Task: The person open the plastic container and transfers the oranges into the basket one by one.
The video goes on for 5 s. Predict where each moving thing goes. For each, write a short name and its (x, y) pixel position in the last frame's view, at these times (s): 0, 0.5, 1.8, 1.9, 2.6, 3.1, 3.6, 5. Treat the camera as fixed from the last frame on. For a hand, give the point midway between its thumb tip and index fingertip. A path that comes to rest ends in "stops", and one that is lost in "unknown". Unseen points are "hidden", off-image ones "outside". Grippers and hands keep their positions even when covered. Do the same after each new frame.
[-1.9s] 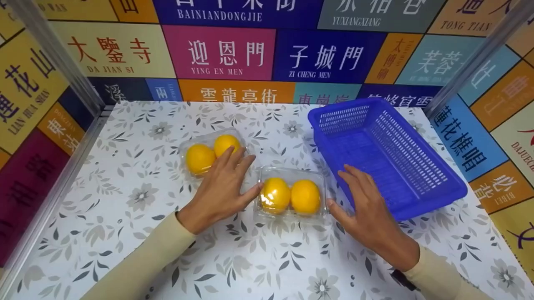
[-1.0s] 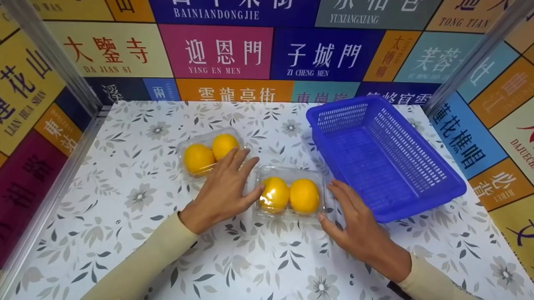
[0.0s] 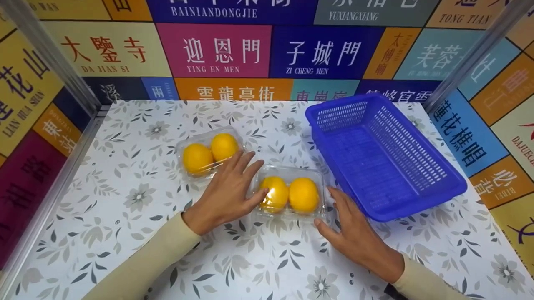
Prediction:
left hand: (269, 171) (276, 175) (291, 184) (292, 185) (299, 190) (304, 194) (306, 195) (312, 198)

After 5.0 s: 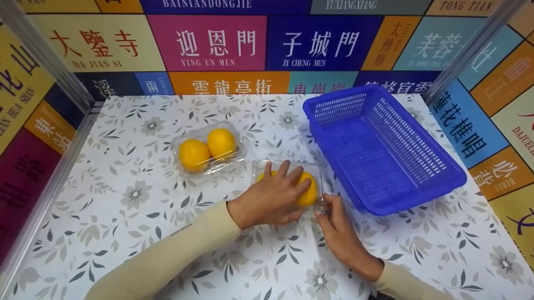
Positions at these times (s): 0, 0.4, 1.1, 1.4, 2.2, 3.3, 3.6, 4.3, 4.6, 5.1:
left hand: (310, 193) (310, 192) (317, 191) (317, 190) (317, 190) (310, 188) (302, 189) (290, 188) (286, 190) (278, 190)

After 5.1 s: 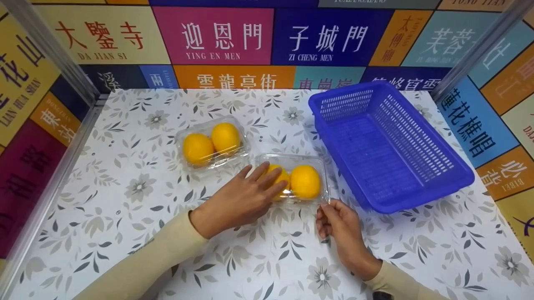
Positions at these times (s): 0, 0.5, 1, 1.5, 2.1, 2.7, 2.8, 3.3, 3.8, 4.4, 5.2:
left hand: (282, 186) (276, 187) (273, 186) (271, 186) (271, 186) (271, 188) (271, 188) (272, 188) (272, 189) (270, 186) (276, 181)
right hand: (325, 204) (325, 204) (325, 204) (319, 207) (289, 209) (278, 207) (276, 207) (269, 205) (270, 204) (270, 204) (276, 206)

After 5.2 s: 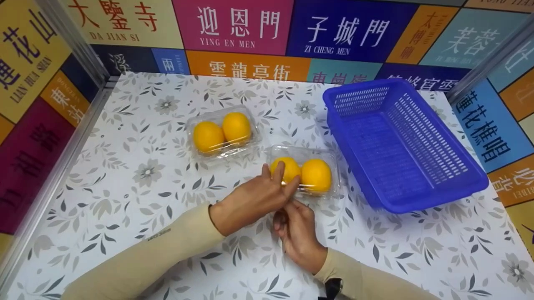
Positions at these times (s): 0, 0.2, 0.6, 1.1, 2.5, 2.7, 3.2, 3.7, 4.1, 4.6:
left hand: (287, 174) (289, 174) (290, 173) (289, 172) (274, 128) (275, 131) (272, 142) (270, 152) (270, 154) (272, 158)

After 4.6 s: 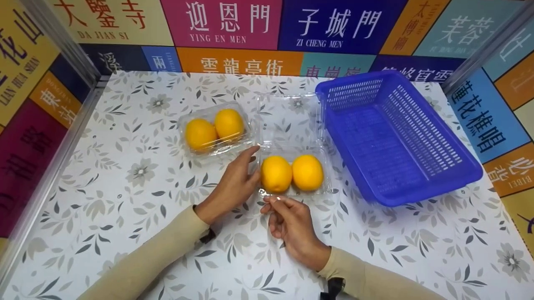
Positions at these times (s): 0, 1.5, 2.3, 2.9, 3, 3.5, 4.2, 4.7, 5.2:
right hand: (272, 196) (271, 207) (276, 201) (283, 185) (284, 183) (284, 178) (280, 171) stops

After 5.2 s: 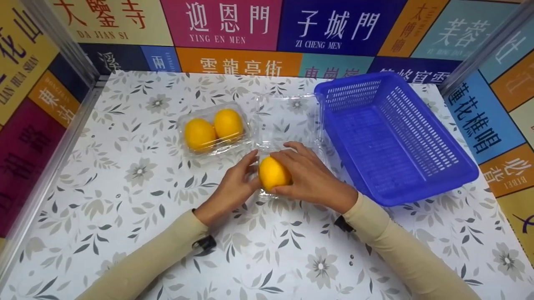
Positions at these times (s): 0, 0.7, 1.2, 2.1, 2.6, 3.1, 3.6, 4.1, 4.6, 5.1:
orange: (275, 172) (275, 167) (281, 164) (283, 159) (294, 146) (305, 135) (318, 124) (332, 115) (345, 109) (354, 107)
right hand: (275, 170) (277, 166) (282, 161) (284, 157) (294, 144) (305, 130) (318, 118) (333, 108) (347, 102) (355, 98)

